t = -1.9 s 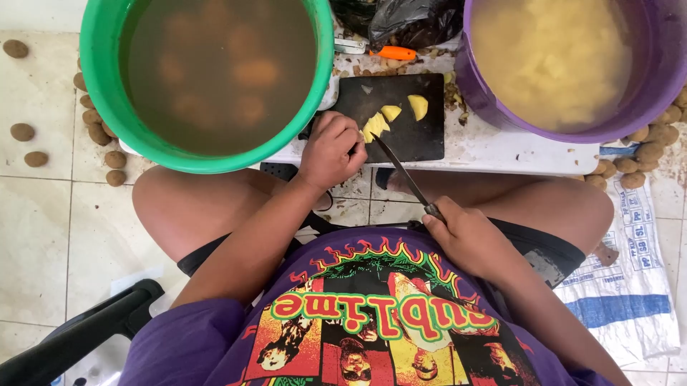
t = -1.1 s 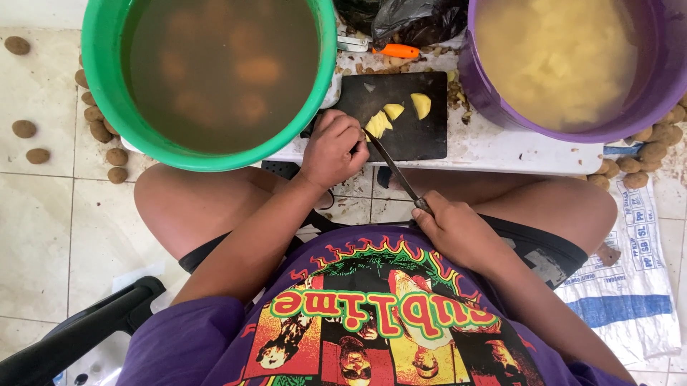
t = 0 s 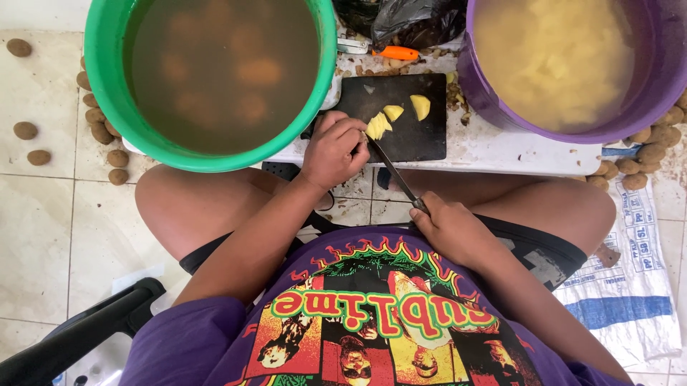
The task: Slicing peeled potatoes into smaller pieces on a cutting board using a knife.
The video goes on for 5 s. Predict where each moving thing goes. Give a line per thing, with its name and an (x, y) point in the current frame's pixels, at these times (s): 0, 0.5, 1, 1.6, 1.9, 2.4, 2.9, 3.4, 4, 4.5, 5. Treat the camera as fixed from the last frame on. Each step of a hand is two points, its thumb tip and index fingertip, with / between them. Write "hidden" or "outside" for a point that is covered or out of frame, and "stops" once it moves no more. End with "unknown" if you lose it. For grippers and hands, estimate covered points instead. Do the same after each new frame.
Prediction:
right hand: (413, 212)/(420, 212) (428, 221)/(434, 223) (419, 213)/(425, 213) (415, 213)/(423, 216) (413, 213)/(421, 216) (413, 213)/(420, 214) (420, 217)/(429, 217) (428, 220)/(432, 220) (419, 213)/(424, 212) stops

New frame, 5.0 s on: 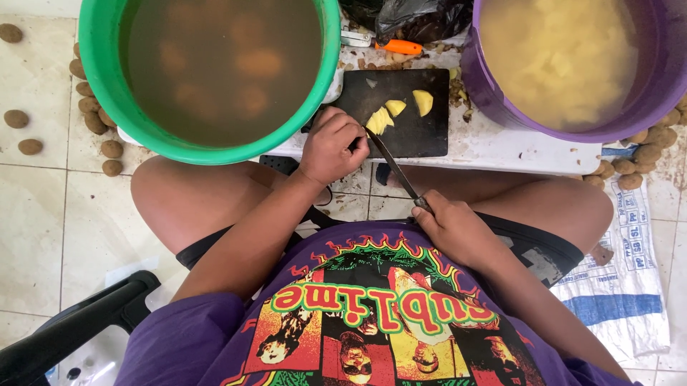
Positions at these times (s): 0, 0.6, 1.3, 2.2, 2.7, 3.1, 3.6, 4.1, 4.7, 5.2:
knife with wooden handle: (408, 186) (406, 186) (409, 188) (402, 178) (384, 159) (382, 154) (379, 152) (379, 154) (384, 164) (412, 190)
left hand: (360, 134)/(361, 138) (359, 133)/(359, 138) (365, 135)/(363, 135) (358, 136)/(356, 133) (361, 137)/(356, 135) (360, 134)/(357, 132) (360, 135)/(356, 133) (359, 136)/(355, 133) (357, 136)/(353, 132) (359, 136)/(355, 125)
right hand: (417, 210)/(421, 212) (412, 210)/(420, 212) (415, 210)/(424, 211) (409, 201)/(412, 197) (394, 183)/(397, 184) (390, 179)/(395, 179) (391, 175)/(393, 179) (386, 177)/(392, 180) (392, 186)/(397, 185) (422, 213)/(430, 211)

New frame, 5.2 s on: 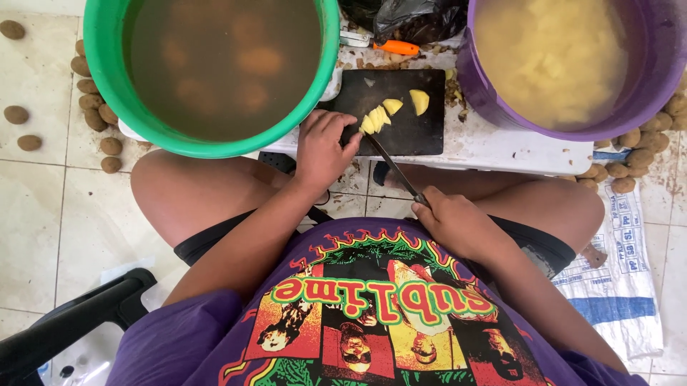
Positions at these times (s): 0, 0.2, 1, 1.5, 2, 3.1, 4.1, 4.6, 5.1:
knife with wooden handle: (408, 186) (416, 192) (428, 196) (432, 179) (413, 171) (409, 169) (403, 168) (417, 165) (560, 123)
bunch of thin potato slices: (374, 121) (374, 121) (373, 121) (373, 121) (372, 122) (371, 126) (375, 114) (391, 105) (589, 32)
left hand: (357, 132)/(353, 122) (357, 132)/(354, 121) (355, 130)/(359, 115) (358, 130)/(377, 101) (361, 133)/(384, 103) (362, 135)/(376, 117) (381, 126)/(381, 100) (376, 116)/(369, 84) (392, 120)/(399, 92)
right hand: (418, 207)/(426, 207) (428, 211)/(436, 214) (436, 218)/(445, 219) (442, 195)/(436, 202) (424, 185)/(421, 196) (419, 183)/(411, 193) (413, 182)/(400, 188) (431, 184)/(414, 187) (561, 170)/(540, 148)

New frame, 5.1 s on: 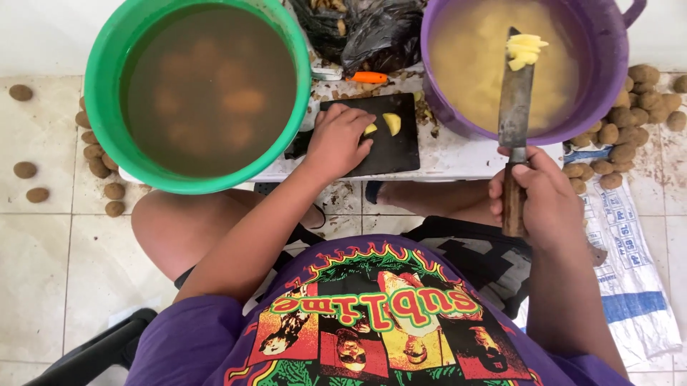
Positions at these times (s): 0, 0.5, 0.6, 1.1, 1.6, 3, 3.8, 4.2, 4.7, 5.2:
knife with wooden handle: (513, 131) (527, 131) (527, 132) (487, 139) (394, 176) (401, 173) (397, 174) (392, 177) stops
small peeled potato wedge: (369, 129) (368, 128) (366, 128) (350, 137) (355, 137) (365, 143) (362, 145) (360, 148) stops
left hand: (370, 142)/(373, 116) (367, 136)/(372, 119) (363, 135)/(370, 119) (350, 143)/(350, 130) (357, 151)/(352, 145) (364, 152)/(372, 123) (360, 159)/(366, 156) (358, 150)/(359, 143) stops
right hand: (521, 173)/(500, 154) (522, 163)/(539, 148) (520, 164)/(538, 147) (483, 183)/(495, 159) (399, 200)/(404, 184) (404, 197)/(411, 180) (400, 197)/(407, 181) (399, 204)/(404, 186) (394, 204)/(398, 186) (393, 205)/(398, 186)

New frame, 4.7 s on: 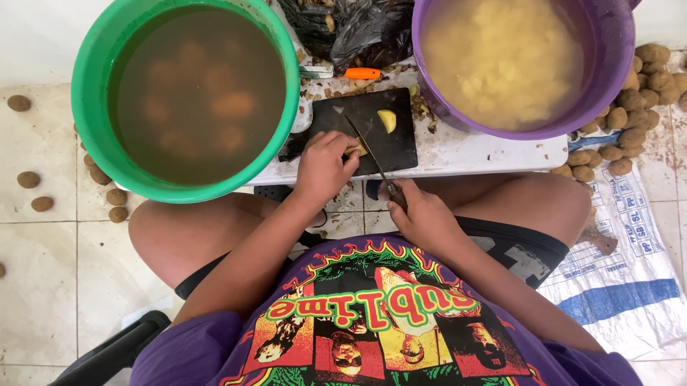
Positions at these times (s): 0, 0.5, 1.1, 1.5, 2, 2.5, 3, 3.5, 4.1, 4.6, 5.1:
knife with wooden handle: (384, 177) (384, 179) (386, 183) (388, 185) (386, 185) (383, 182) (380, 176) (401, 199) (420, 196) (401, 193) (391, 190)
right hand: (390, 205)/(396, 185) (389, 206)/(394, 186) (395, 214)/(402, 199) (397, 217)/(405, 206) (397, 218)/(406, 211) (388, 207)/(399, 200) (388, 202)/(394, 190) (410, 225)/(414, 213) (434, 214)/(421, 203) (406, 216)/(416, 207) (396, 214)/(404, 200)

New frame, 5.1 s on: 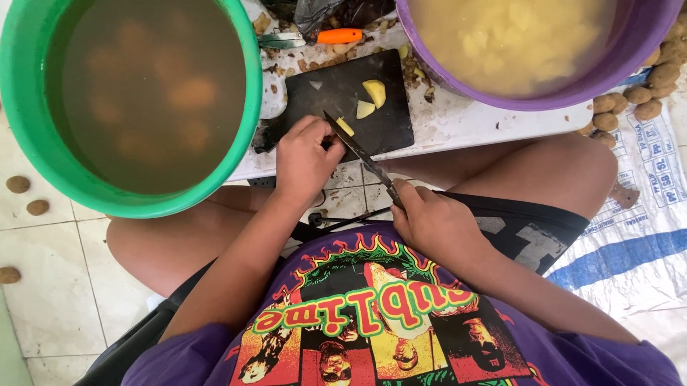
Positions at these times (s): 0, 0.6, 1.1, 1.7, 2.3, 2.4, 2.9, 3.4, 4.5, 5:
knife with wooden handle: (384, 179) (387, 182) (390, 185) (389, 186) (389, 182) (386, 176) (401, 187) (395, 170) (401, 173) (364, 160)
left hand: (333, 138)/(331, 140) (333, 137)/(333, 138) (334, 137)/(334, 135) (335, 136)/(334, 134) (336, 135)/(336, 134) (336, 136)/(336, 134) (338, 134)/(338, 133) (338, 137)/(347, 120) (336, 137)/(334, 128) (334, 139)/(331, 142)
right hand: (392, 207)/(401, 188) (394, 210)/(403, 189) (400, 215)/(407, 196) (397, 215)/(406, 199) (396, 211)/(407, 198) (393, 205)/(405, 195) (409, 211)/(416, 198) (403, 201)/(411, 182) (409, 205)/(415, 178) (368, 185)/(378, 165)

